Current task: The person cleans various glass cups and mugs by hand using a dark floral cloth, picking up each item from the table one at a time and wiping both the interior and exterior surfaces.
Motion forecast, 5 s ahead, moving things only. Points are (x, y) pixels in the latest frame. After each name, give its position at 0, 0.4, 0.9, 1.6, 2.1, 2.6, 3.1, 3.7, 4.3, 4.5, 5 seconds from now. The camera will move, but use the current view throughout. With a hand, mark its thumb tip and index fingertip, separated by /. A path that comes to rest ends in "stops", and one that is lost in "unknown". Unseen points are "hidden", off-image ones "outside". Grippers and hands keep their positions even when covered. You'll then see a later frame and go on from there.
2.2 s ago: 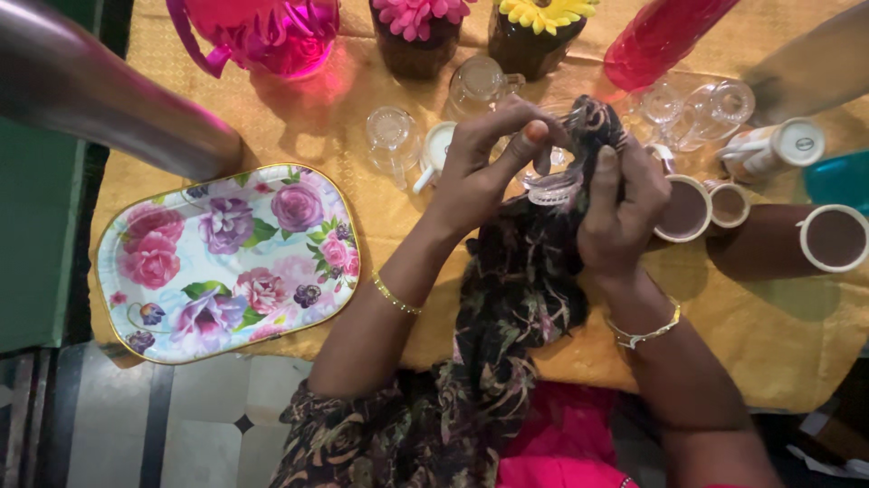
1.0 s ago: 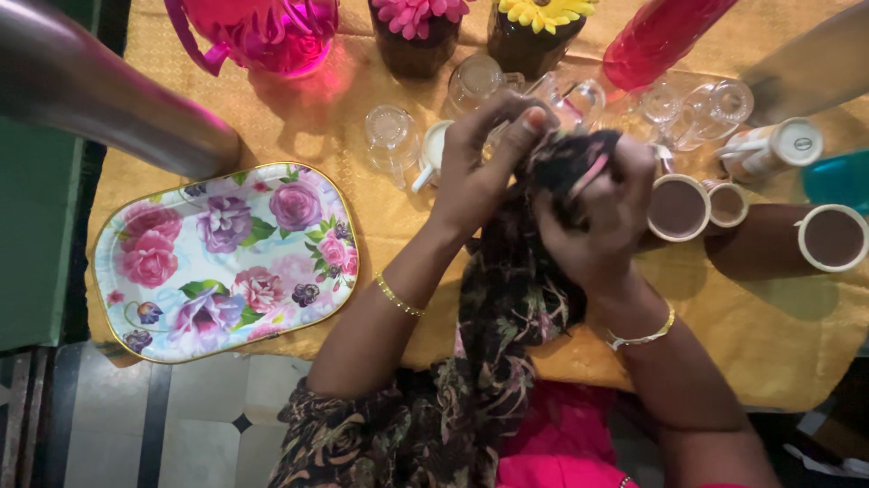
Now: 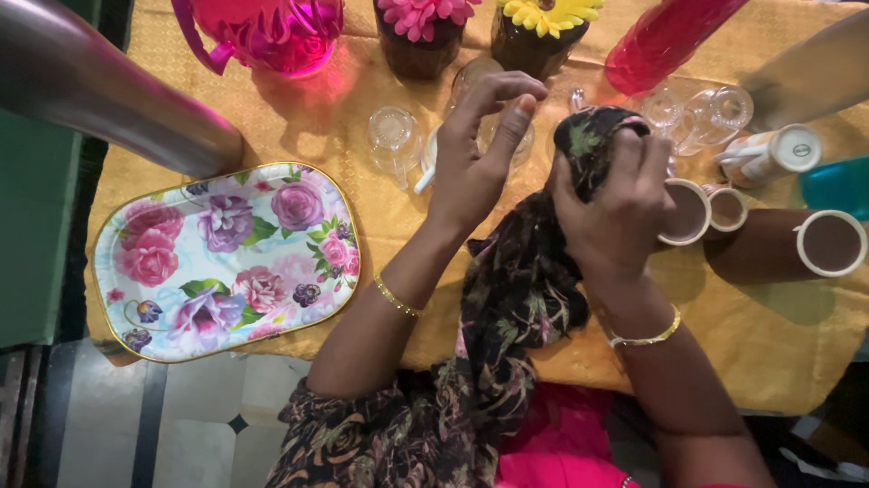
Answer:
dark floral cloth: (530, 258) (526, 266) (523, 262) (544, 310) (618, 306) (614, 304) (578, 306) (514, 288) (514, 286) (515, 287) (528, 273)
clear glass cup with handle: (578, 106) (553, 110) (554, 140) (554, 140) (554, 140) (554, 140) (554, 140) hidden hidden hidden hidden
clear glass cup with handle: (659, 111) (659, 111) (659, 111) (659, 111) (659, 111) (648, 118) (642, 109) (561, 156) (566, 174) (559, 172) (569, 146)
left hand: (531, 103)/(538, 93) (524, 98)/(532, 95) (561, 138)/(554, 127) (571, 283)/(568, 236) (683, 161)/(693, 104) (684, 132)/(685, 87) (630, 68)/(612, 68) (560, 83)/(545, 97) (545, 148)/(571, 117) (547, 127)/(565, 111) (541, 130)/(551, 86)
right hand: (560, 160)/(618, 136) (539, 159)/(588, 130) (579, 153)/(604, 126) (631, 283)/(653, 253) (727, 275)/(733, 265) (702, 280)/(715, 266) (670, 269)/(703, 256) (512, 197)/(525, 197) (529, 215)/(541, 186) (526, 207)/(533, 187) (563, 193)/(560, 151)

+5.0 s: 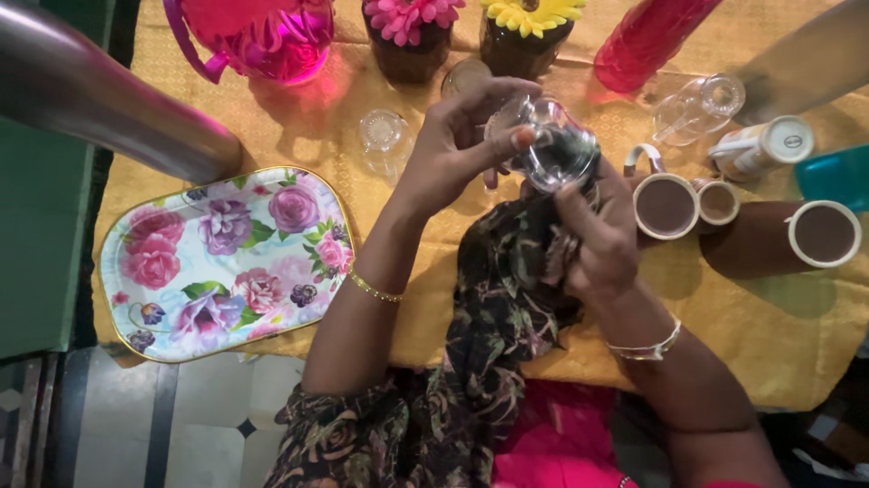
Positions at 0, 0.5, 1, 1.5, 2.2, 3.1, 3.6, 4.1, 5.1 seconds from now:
clear glass cup with handle: (551, 146) (549, 137) (553, 140) (561, 141) (544, 134) (554, 145) (549, 155) (531, 174) (542, 146)
left hand: (523, 132)/(532, 90) (513, 113)/(532, 85) (520, 124)/(525, 69) (533, 136)/(546, 86) (501, 99)/(530, 99) (515, 116)/(526, 109) (521, 125)/(536, 100) (531, 150)/(560, 126) (531, 122)/(530, 117)
right hand: (547, 193)/(544, 152) (531, 192)/(545, 171) (523, 199)/(543, 164) (570, 170)/(564, 136) (530, 183)/(547, 165) (534, 190)/(554, 161) (536, 197)/(543, 163) (544, 201)/(545, 178) (548, 205)/(544, 196)

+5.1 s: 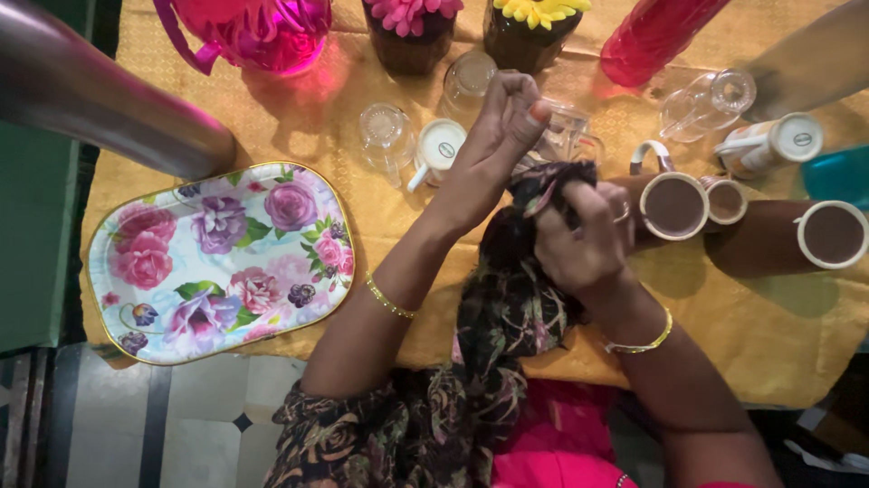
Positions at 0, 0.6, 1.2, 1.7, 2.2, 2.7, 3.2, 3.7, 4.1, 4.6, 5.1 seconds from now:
clear glass cup with handle: (554, 140) (561, 145) (550, 153) (540, 133) (567, 176) (565, 156) (559, 155) (562, 150) (547, 143) (569, 163) (567, 175)
left hand: (541, 113)/(538, 108) (553, 120)/(550, 104) (554, 124)/(555, 107) (536, 120)/(543, 85) (562, 143)/(594, 108) (545, 115)/(582, 80) (566, 143)/(581, 96) (558, 164)/(583, 90) (526, 141)/(558, 74) (571, 151)/(568, 123) (572, 156)/(571, 137)
right hand: (556, 200)/(552, 191) (541, 195)/(542, 191) (575, 175)/(577, 163) (566, 176)/(577, 175) (627, 168)/(652, 175) (599, 161)/(616, 168) (586, 172)/(595, 163) (591, 166)/(598, 163) (548, 201)/(554, 199) (617, 145)/(632, 146) (620, 164)/(628, 161)

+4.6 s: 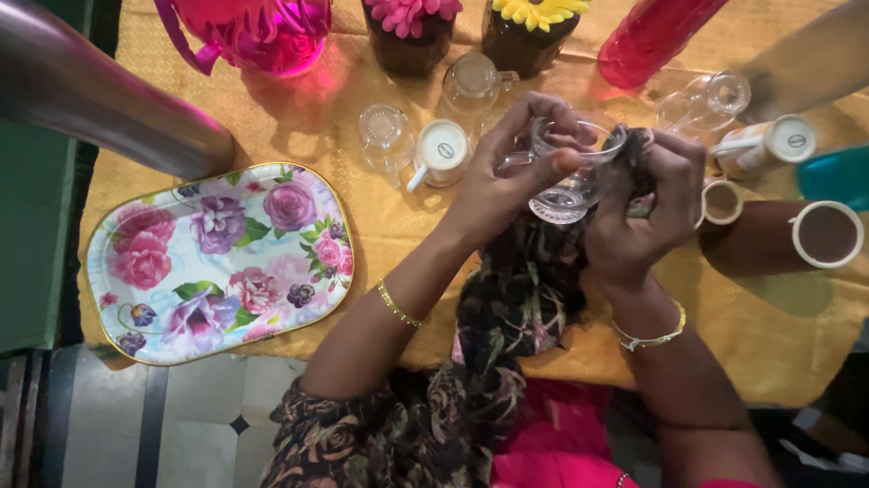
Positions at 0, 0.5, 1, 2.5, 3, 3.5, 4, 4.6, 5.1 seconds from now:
dark floral cloth: (523, 282) (526, 283) (525, 281) (506, 288) (511, 291) (529, 273) (533, 272) (543, 268) (541, 269)
clear glass cup with handle: (568, 165) (566, 177) (568, 165) (551, 129) (560, 132) (547, 118) (604, 100) (643, 113) (611, 130)
left hand: (569, 153)/(567, 126) (571, 159)/(569, 139) (567, 152)/(563, 137) (485, 104)/(521, 134) (504, 96)/(533, 133) (479, 88)/(522, 121) (520, 110)/(527, 67) (523, 109)/(534, 89) (524, 111)/(538, 97)
right hand: (615, 147)/(629, 149) (618, 166)/(626, 164) (588, 183)/(594, 177) (542, 206)/(542, 194) (542, 210)/(542, 192) (538, 171)/(597, 134) (592, 148)/(643, 122) (631, 148)/(675, 101) (627, 154)/(635, 111)

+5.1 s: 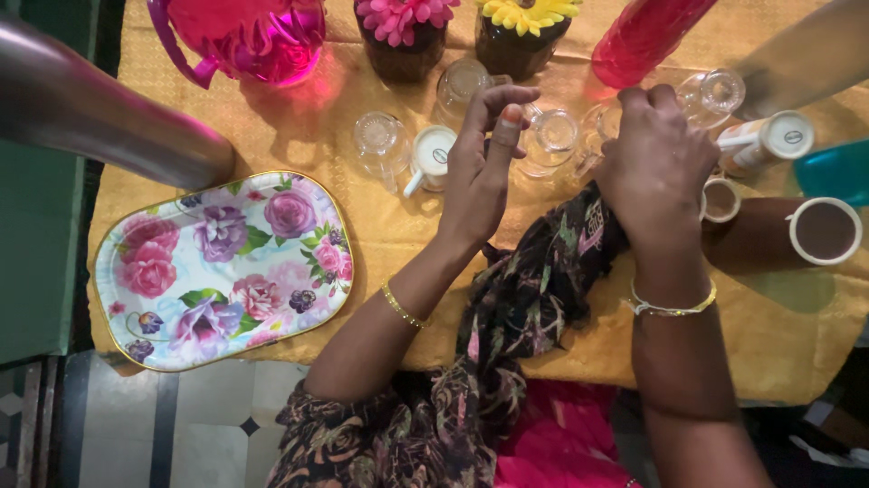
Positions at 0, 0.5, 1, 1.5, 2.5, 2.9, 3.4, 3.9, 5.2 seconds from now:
dark floral cloth: (540, 268) (546, 269) (557, 269) (535, 320) (525, 315) (534, 289) (502, 301) (531, 281) (545, 268)
clear glass cup with handle: (711, 96) (711, 96) (711, 96) (711, 96) (655, 108) (590, 177) (533, 189) (554, 174) (561, 164)
left hand: (515, 112)/(530, 98) (573, 167)/(563, 140) (593, 253)/(604, 234) (649, 158)/(653, 117) (668, 67)/(656, 54) (599, 135)/(571, 128) (550, 130)/(570, 126) (529, 179)/(569, 124) (531, 167)/(529, 107)
right hand: (623, 152)/(630, 109) (605, 132)/(624, 103) (636, 234)/(629, 193) (528, 270)/(522, 255) (562, 291)/(557, 249) (586, 220)/(631, 211) (531, 226)/(525, 188) (595, 201)/(566, 172) (599, 192)/(576, 157)

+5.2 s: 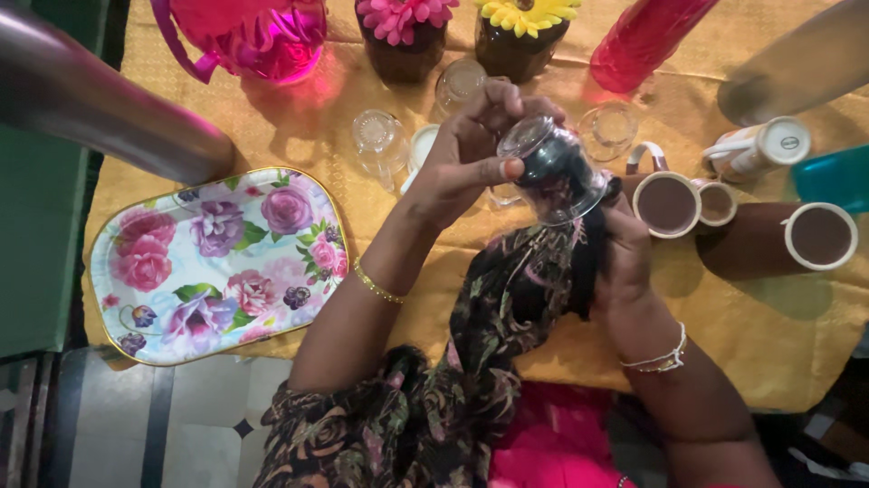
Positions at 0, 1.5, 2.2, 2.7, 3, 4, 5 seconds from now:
dark floral cloth: (536, 271) (544, 267) (511, 295) (543, 268) (543, 270) (525, 264) (513, 294)
clear glass cup with handle: (551, 168) (563, 160) (541, 175) (571, 159) (559, 166) (562, 148) (532, 179)
left hand: (521, 170)/(520, 112) (532, 162)/(555, 101) (531, 144)/(544, 113) (528, 152)/(553, 95) (528, 158)/(546, 114) (504, 115)/(525, 118) (525, 141)/(531, 129)
right hand: (590, 196)/(568, 162) (594, 194)/(570, 154) (550, 210)/(540, 173) (611, 193)/(598, 166) (600, 200)/(582, 170) (574, 190)/(580, 158) (548, 216)/(541, 173)

